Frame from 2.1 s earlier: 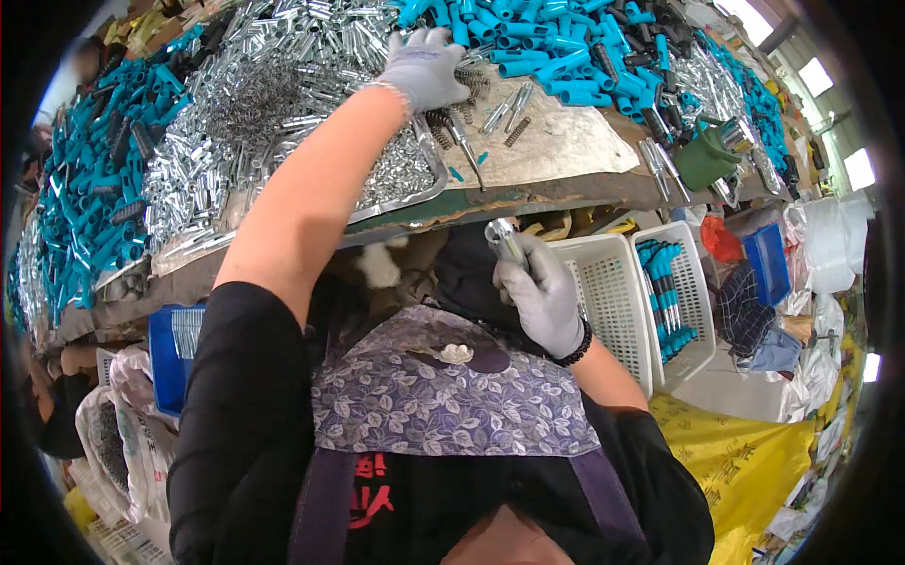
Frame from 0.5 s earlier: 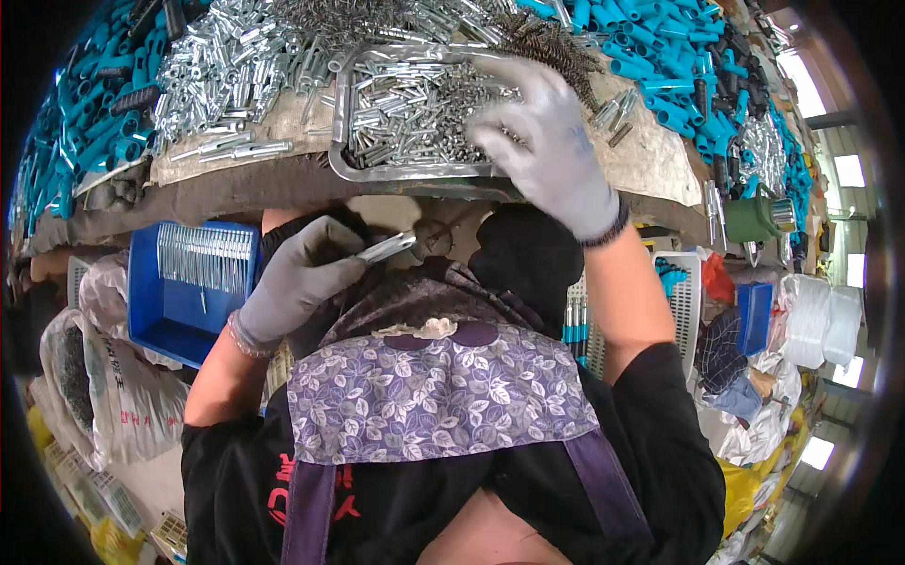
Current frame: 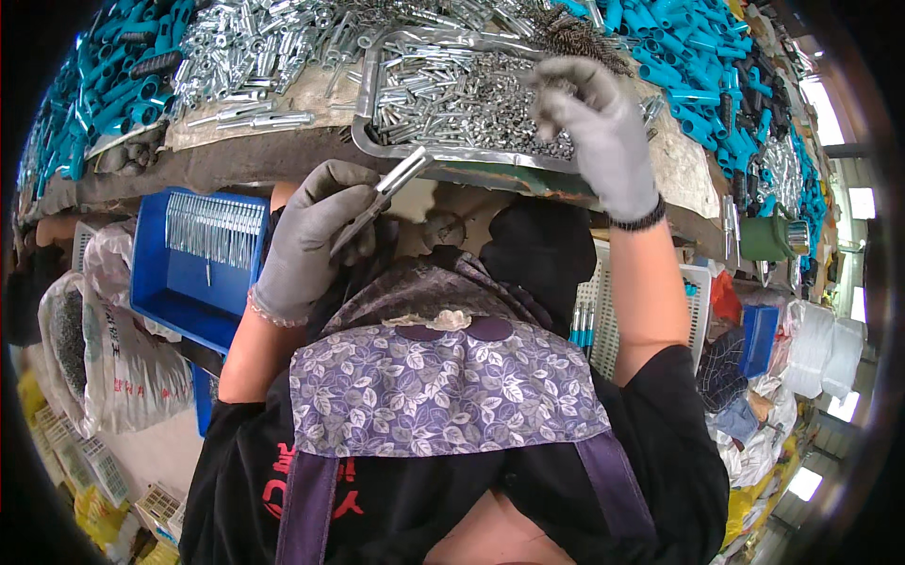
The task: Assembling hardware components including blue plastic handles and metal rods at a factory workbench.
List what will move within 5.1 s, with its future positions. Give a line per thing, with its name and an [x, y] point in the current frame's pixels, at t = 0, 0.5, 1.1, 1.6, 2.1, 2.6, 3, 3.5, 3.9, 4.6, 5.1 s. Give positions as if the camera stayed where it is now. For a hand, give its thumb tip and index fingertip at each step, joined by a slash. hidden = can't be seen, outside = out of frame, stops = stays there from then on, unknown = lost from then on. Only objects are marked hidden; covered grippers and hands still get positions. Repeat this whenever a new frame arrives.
silver metal barrel tube: [376, 206] [377, 201] hidden hidden [212, 273] [280, 219] [442, 203] [425, 243] [442, 255] [440, 267] [454, 257]
small thin wire spring: [546, 88] [492, 134] hidden hidden hidden hidden hidden [474, 206] [491, 231] [484, 251] hidden
thin metal plunger rod: hidden hidden hidden hidden hidden hidden hidden [536, 209] [537, 225] [515, 234] [487, 246]
left hand: [361, 190]/[368, 183] [364, 190]/[367, 188] [206, 267]/[211, 255] [186, 224]/[183, 225] [187, 223]/[184, 224] [297, 260]/[289, 254] [433, 260]/[432, 232] [418, 251]/[422, 235] [433, 270]/[436, 240] [434, 284]/[434, 252] [437, 263]/[437, 248]
right hand: [541, 95]/[534, 74] [489, 147]/[480, 124] [433, 236]/[417, 201] [459, 222]/[444, 209] [427, 238]/[414, 225] [331, 258]/[311, 218] [466, 241]/[461, 227] [572, 216]/[576, 210] [536, 227]/[539, 220] [499, 243]/[500, 235] [501, 228]/[495, 230]

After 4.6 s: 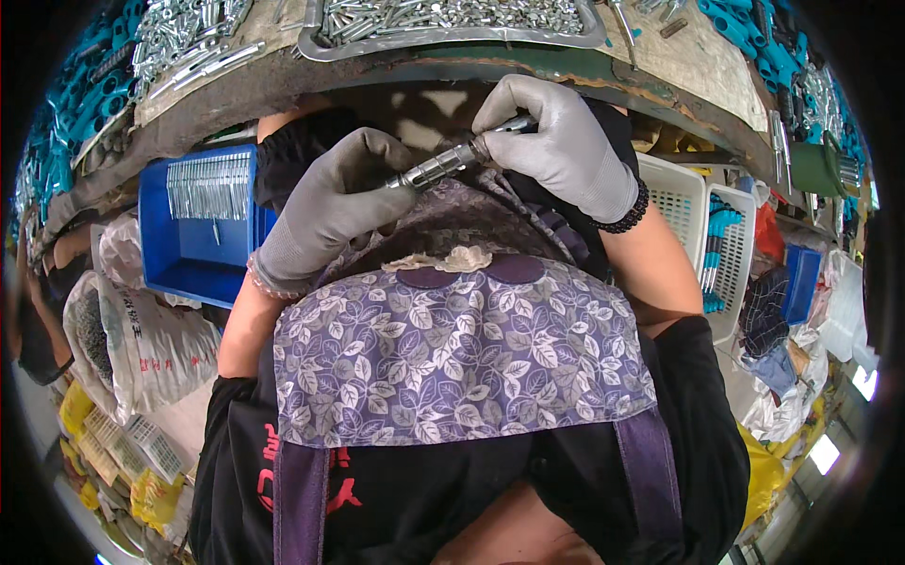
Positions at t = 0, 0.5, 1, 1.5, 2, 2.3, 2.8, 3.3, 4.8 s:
silver metal barrel tube: [413, 178] [431, 165] [431, 165] [428, 151] [406, 157] [364, 174] [369, 208] hidden hidden
thin metal plunger rod: [506, 129] [471, 147] [484, 138] [477, 128] [460, 127] [418, 130] hidden hidden hidden
blue slotted plastic sleeve: hidden hidden hidden hidden hidden [580, 139] [461, 146] [432, 161] [381, 124]
left hand: [405, 200]/[406, 162] [409, 174]/[410, 157] [413, 175]/[418, 156] [397, 175]/[411, 164] [376, 174]/[390, 159] [344, 167]/[351, 166] [345, 226]/[351, 221] [378, 159]/[382, 168] [364, 123]/[407, 137]
right hand: [486, 141]/[489, 133] [484, 121]/[479, 127] [507, 123]/[493, 123] [705, 74]/[696, 58] [751, 39]/[760, 20] [612, 125]/[610, 98] [481, 113]/[476, 109] [450, 145]/[448, 131] outside

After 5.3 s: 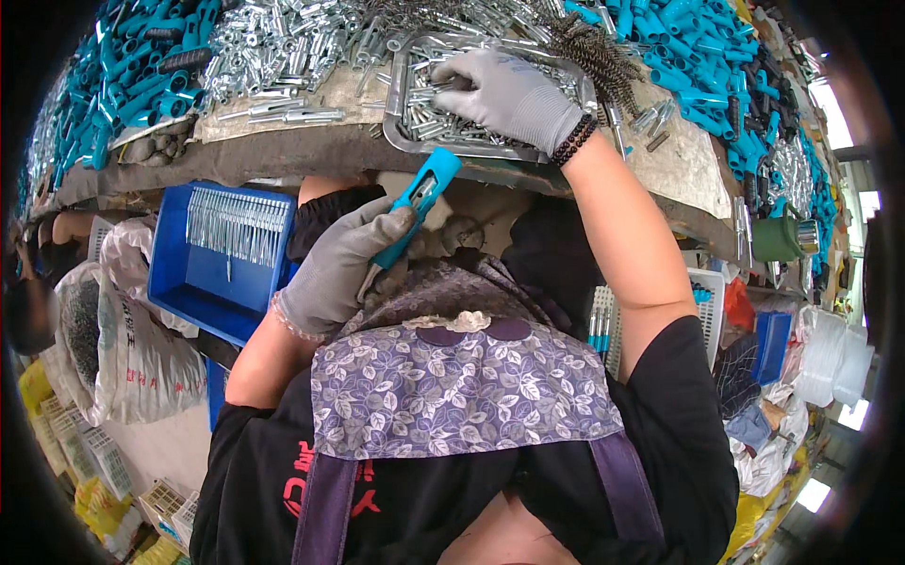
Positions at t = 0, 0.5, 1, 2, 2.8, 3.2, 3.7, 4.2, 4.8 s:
silver metal barrel tube: [368, 282] [360, 288] [357, 275] hidden [410, 283] [410, 240] [433, 231] [445, 230] [445, 241]
blue slotted plastic sleeve: [416, 206] [408, 205] [404, 189] [426, 251] [473, 192] [448, 141] [472, 133] [480, 131] [473, 137]
tiny metal stud: hidden hidden hidden hidden hidden hidden [554, 121] [511, 126] [482, 138]
left hand: [403, 207]/[426, 213] [396, 204]/[421, 215] [391, 194]/[415, 194] [435, 252]/[455, 226] [456, 241]/[460, 182] [431, 147]/[454, 147] [452, 137]/[469, 132] [457, 136]/[477, 126] [454, 137]/[471, 117]
right hand: [445, 97]/[447, 77] [453, 115]/[451, 107] [465, 115]/[450, 108] [450, 250]/[451, 237] [536, 102]/[529, 87] [531, 129]/[521, 112] [563, 127]/[561, 116] [532, 134]/[517, 120] [491, 147]/[493, 133]

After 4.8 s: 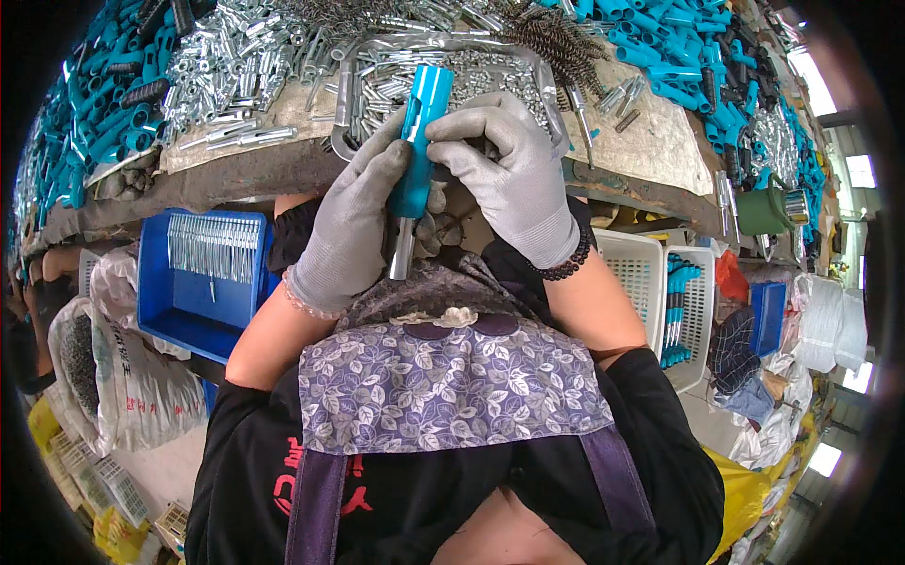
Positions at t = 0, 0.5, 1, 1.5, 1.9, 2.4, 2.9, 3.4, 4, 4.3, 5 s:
silver metal barrel tube: [402, 250] [381, 277] [404, 267] [382, 231] [398, 238] [366, 267] [359, 290] [376, 218] hidden hidden hidden
blue slotted plastic sleeve: [420, 141] [414, 179] [396, 162] [373, 125] [406, 129] [362, 135] [397, 170] [311, 111] [365, 320] [318, 267] [234, 120]
left hand: [396, 145]/[418, 120] [401, 184]/[424, 156] [376, 141]/[418, 159] [347, 106]/[398, 138] [376, 114]/[422, 149] [300, 126]/[397, 102] [333, 145]/[434, 186] [283, 108]/[342, 96] [342, 337]/[404, 297] [281, 277]/[355, 242] [200, 131]/[268, 106]
right hand: [438, 150]/[438, 135] [443, 167]/[436, 169] [549, 136]/[544, 127] [552, 103]/[544, 95] [518, 123]/[509, 107] [390, 133]/[401, 121] [407, 186]/[389, 122] [377, 189]/[376, 243] [372, 350]/[343, 310] [322, 276]/[298, 232] outside

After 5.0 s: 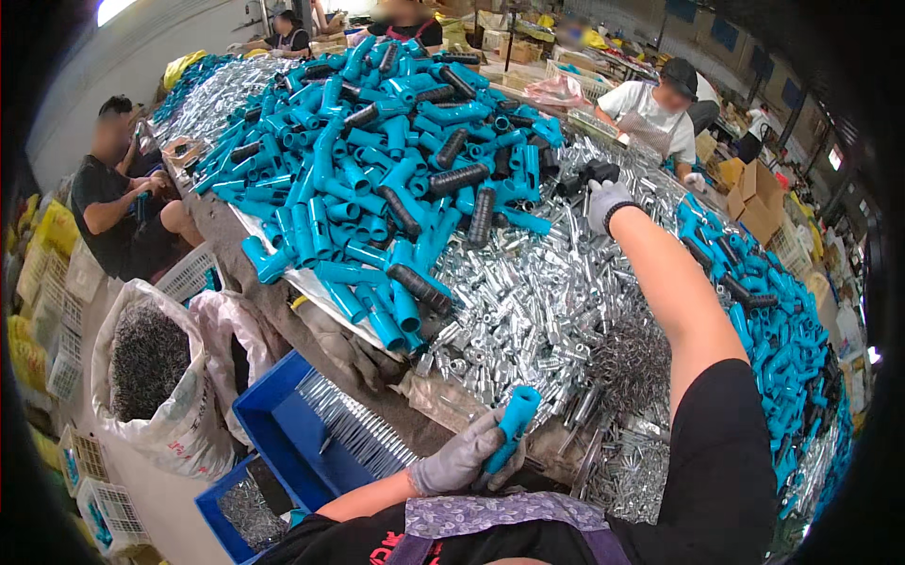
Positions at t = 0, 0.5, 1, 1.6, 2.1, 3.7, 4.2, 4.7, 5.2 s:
silver metal barrel tube: hidden [478, 497] outside outside hidden hidden hidden hidden hidden
blue slotted plastic sleeve: [511, 428] [511, 444] [569, 550] outside outside [608, 546] [609, 530] [619, 530] [564, 539]
black grip sleeve: [604, 174] [654, 308] [664, 513] outside [628, 547] [606, 547] [601, 538] [607, 539] [550, 544]
dark coil spring: hidden hidden hidden hidden hidden [646, 549] [623, 517] [637, 517] [583, 532]
blue and black pistol-grip handle: hidden hidden hidden hidden hidden hidden hidden [784, 472] outside
left hand: [494, 433]/[528, 419] [493, 448]/[521, 447] [561, 555]/[563, 545] outside/[608, 561] outside/[614, 545] outside/[607, 532] [604, 558]/[591, 530] [610, 558]/[598, 528] [547, 563]/[552, 535]
right hand: [601, 218]/[598, 199] [667, 293]/[663, 269] [691, 513]/[691, 490] outside [662, 536]/[675, 520] [639, 563]/[634, 552] [773, 456]/[779, 437] [808, 467]/[810, 451] outside/[605, 557]

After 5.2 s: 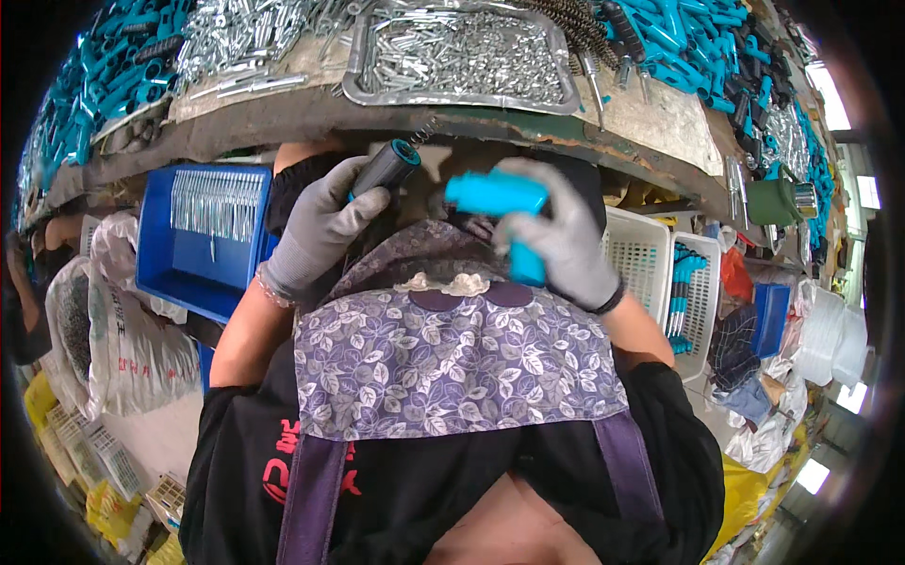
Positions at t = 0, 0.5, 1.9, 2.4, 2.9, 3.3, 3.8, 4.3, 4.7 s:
blue slotted plastic sleeve: [400, 155] [414, 206] [387, 203] [422, 227] [430, 224] [437, 222] [416, 243] [377, 268] [351, 253]
black grip sleeve: [385, 169] [391, 215] [421, 182] [459, 220] [457, 206] [480, 217] [441, 230] [397, 257] [362, 228]
dark coil spring: [421, 136] [443, 197] hidden hidden hidden hidden hidden hidden hidden
blue and black pistol-grip handle: [512, 209] [499, 162] [527, 150] [557, 194] [548, 187] [578, 178] [500, 152] [408, 159] [371, 176]
left hand: [388, 194]/[390, 162] [388, 248]/[391, 207] [430, 210]/[417, 179] [452, 252]/[459, 212] [459, 235]/[464, 202] [473, 246]/[480, 209] [454, 273]/[475, 245] [400, 324]/[443, 294] [388, 256]/[385, 235]
right hand: [508, 224]/[499, 175] [512, 182]/[487, 125] [533, 166]/[535, 106] [604, 123]/[556, 86] [618, 166]/[540, 129] [598, 45]/[549, 26] [558, 142]/[458, 86] [461, 270]/[399, 187] [328, 156]/[384, 134]

